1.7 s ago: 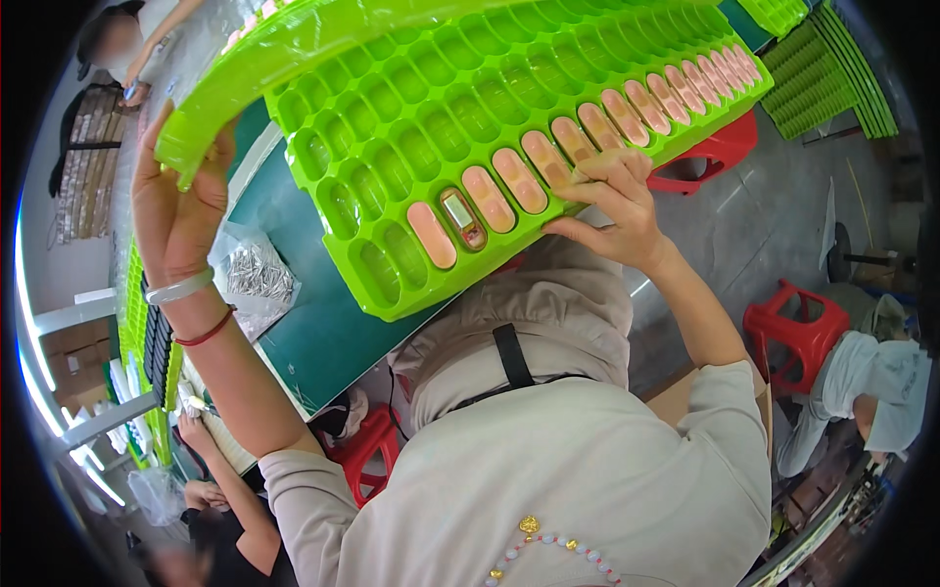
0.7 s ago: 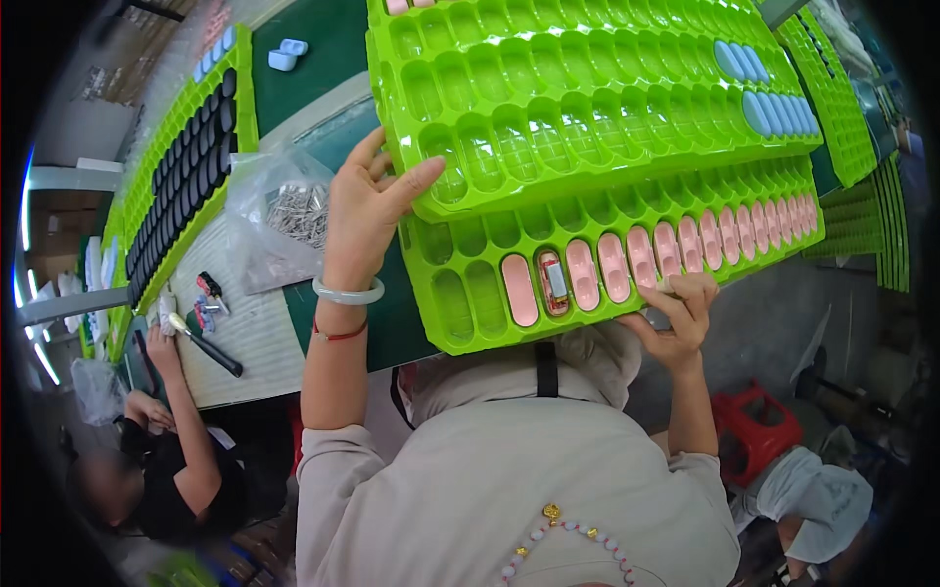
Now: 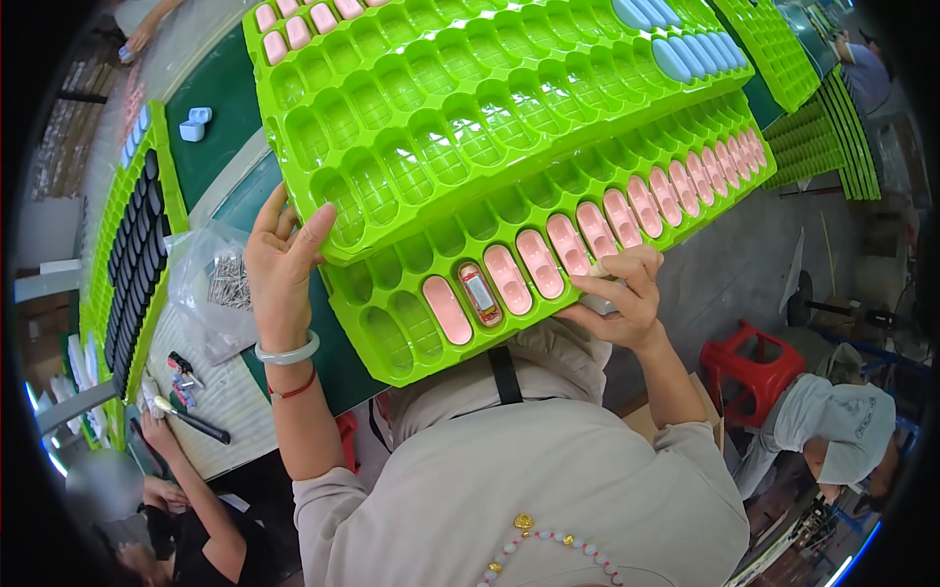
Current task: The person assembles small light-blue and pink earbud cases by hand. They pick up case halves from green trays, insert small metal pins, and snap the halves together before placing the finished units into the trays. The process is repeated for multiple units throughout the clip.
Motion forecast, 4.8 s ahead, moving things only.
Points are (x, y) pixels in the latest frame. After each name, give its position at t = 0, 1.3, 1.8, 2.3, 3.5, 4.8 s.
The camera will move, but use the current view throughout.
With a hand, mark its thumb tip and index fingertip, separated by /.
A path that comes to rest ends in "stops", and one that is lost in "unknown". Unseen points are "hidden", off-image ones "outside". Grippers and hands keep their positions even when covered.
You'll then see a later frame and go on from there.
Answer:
green tray with pink and blue cases: (499, 81) (488, 47) stops
green tray with a row of pink case halves: (551, 235) (573, 227) stops
pink case part with battery and circuit board: (479, 292) (479, 292) (479, 292) (479, 292) hidden (364, 209)
small metal pin: hidden hidden (465, 363) (495, 350) hidden hidden
left hand: (327, 209)/(298, 178) (375, 356)/(368, 345) (459, 375)/(456, 361) (422, 314)/(451, 294) (478, 293)/(478, 274) (353, 218)/(340, 216)
right hand: (562, 307)/(577, 279) (481, 364)/(479, 341) (473, 373)/(474, 361) (508, 358)/(515, 355) (572, 288)/(571, 288) (575, 270)/(574, 272)

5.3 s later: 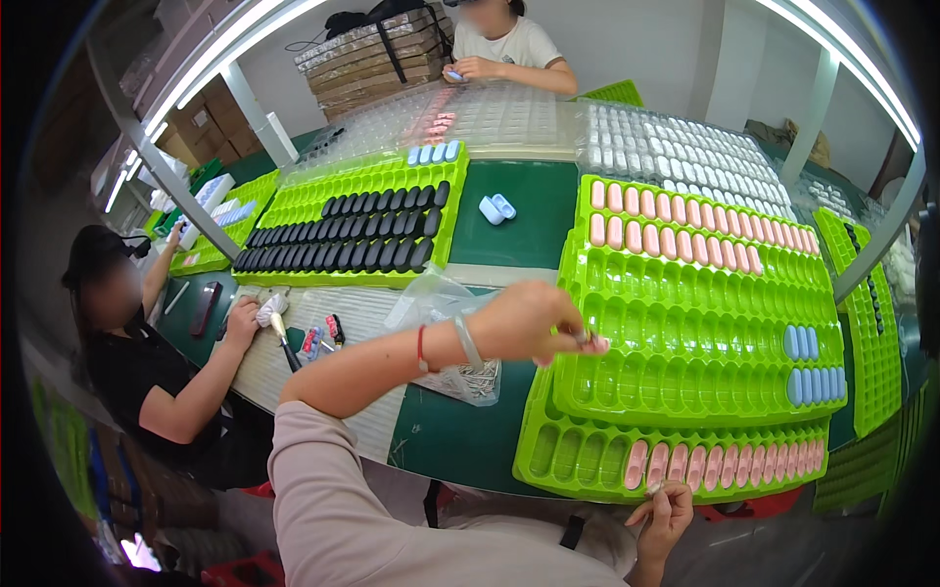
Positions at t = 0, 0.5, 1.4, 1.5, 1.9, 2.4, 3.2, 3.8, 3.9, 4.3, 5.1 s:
pink case lid: hidden hidden (469, 194) (478, 204) (472, 205) hidden hidden hidden hidden hidden (589, 450)
pink case part with battery and circuit board: (592, 343) (486, 126) stops
open light-blue earbud case: (496, 208) (496, 208) (496, 208) (496, 208) (500, 203) (766, 318) (777, 392) (786, 395) (781, 395) (780, 392) (779, 386)
left hand: (598, 343)/(568, 340) (490, 126)/(469, 128) (480, 204)/(516, 181) (477, 208)/(512, 194) (486, 213)/(493, 198) (744, 328)/(757, 314) (780, 391)/(786, 385) (772, 378)/(787, 367) (761, 385)/(784, 381) (766, 394)/(763, 388) (599, 464)/(611, 442)
right hand: (665, 494)/(662, 495) (669, 501)/(666, 502) (669, 510)/(664, 512) (664, 506)/(660, 507) (653, 497)/(649, 498) (652, 493)/(647, 491) (634, 502)/(633, 500) (639, 502)/(638, 501) (639, 502)/(638, 500) (647, 502)/(647, 502) (671, 487)/(667, 490)

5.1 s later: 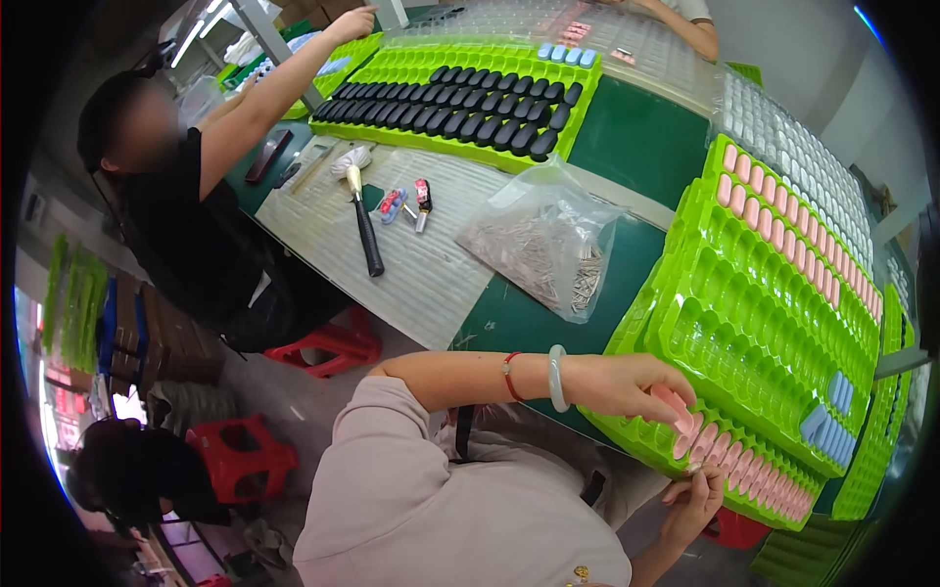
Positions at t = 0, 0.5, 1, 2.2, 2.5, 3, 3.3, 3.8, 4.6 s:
pink case lid: (671, 406) (652, 402) (644, 398) (796, 422) (792, 423) (757, 437) (680, 442) (632, 414) (621, 427)
small metal pin: hidden hidden hidden (705, 520) (701, 522) (692, 485) (685, 459) (635, 434) (630, 441)
left hand: (683, 424)/(688, 406) (632, 407)/(652, 396) (624, 412)/(646, 392) (809, 420)/(794, 416) (805, 419)/(790, 415) (745, 450)/(746, 431) (656, 463)/(671, 439) (613, 437)/(630, 420) (594, 453)/(622, 433)
right hand: (704, 475)/(698, 476) (666, 453)/(661, 452) (659, 449)/(652, 449) (702, 529)/(702, 523) (699, 529)/(699, 522) (718, 501)/(717, 497) (696, 460)/(690, 463) (642, 439)/(642, 442) (635, 453)/(642, 454)

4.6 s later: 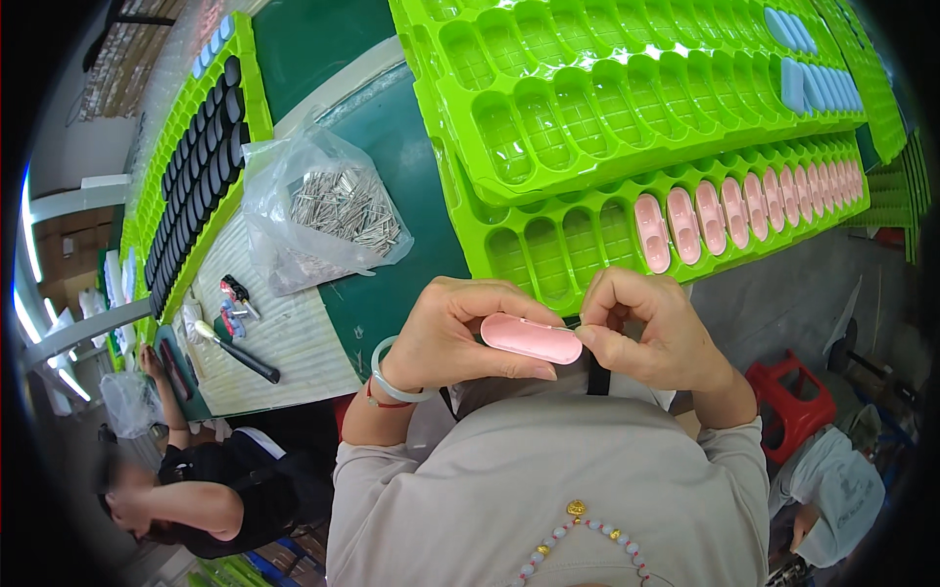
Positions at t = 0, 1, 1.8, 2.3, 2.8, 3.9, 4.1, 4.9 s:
pink case lid: (530, 339) (520, 288) (506, 249) stops
pink case half with earbud sockets: (652, 232) (652, 232) (657, 242) (653, 301) (626, 312) (608, 318) (610, 321) (615, 340)
small metal pin: (567, 329) (629, 340) (630, 347) (691, 335) (650, 298) (637, 322) (634, 317) (631, 332)
left hand: (541, 375)/(549, 330) (496, 297)/(539, 276) (611, 255)/(663, 235) (630, 284)/(654, 269) (621, 289)/(637, 294) (618, 319)/(622, 313) (623, 318)/(625, 313) (622, 346)/(625, 333)
right hand: (585, 338)/(597, 328) (645, 349)/(647, 343) (645, 350)/(649, 346) (702, 347)/(704, 339) (668, 302)/(672, 303) (656, 337)/(656, 320) (656, 346)/(649, 318) (649, 338)/(646, 324)

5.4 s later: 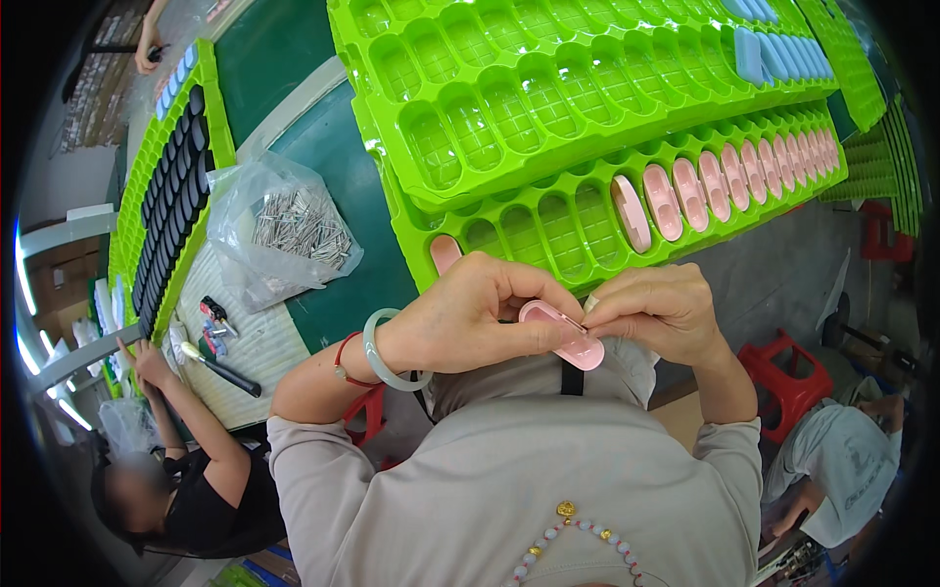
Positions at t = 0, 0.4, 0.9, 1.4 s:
green tray with a row of pink case halves: (639, 198) (639, 198) (639, 198) (655, 179)
pink case half with earbud sockets: (564, 335) (585, 253) (590, 219) (596, 222)
left hand: (568, 335)/(574, 319) (592, 253)/(582, 223) (533, 279)/(527, 233) (437, 240)/(367, 161)
right hand: (596, 329)/(595, 310) (605, 301)/(621, 274) (596, 258)/(612, 258) (812, 177)/(832, 184)

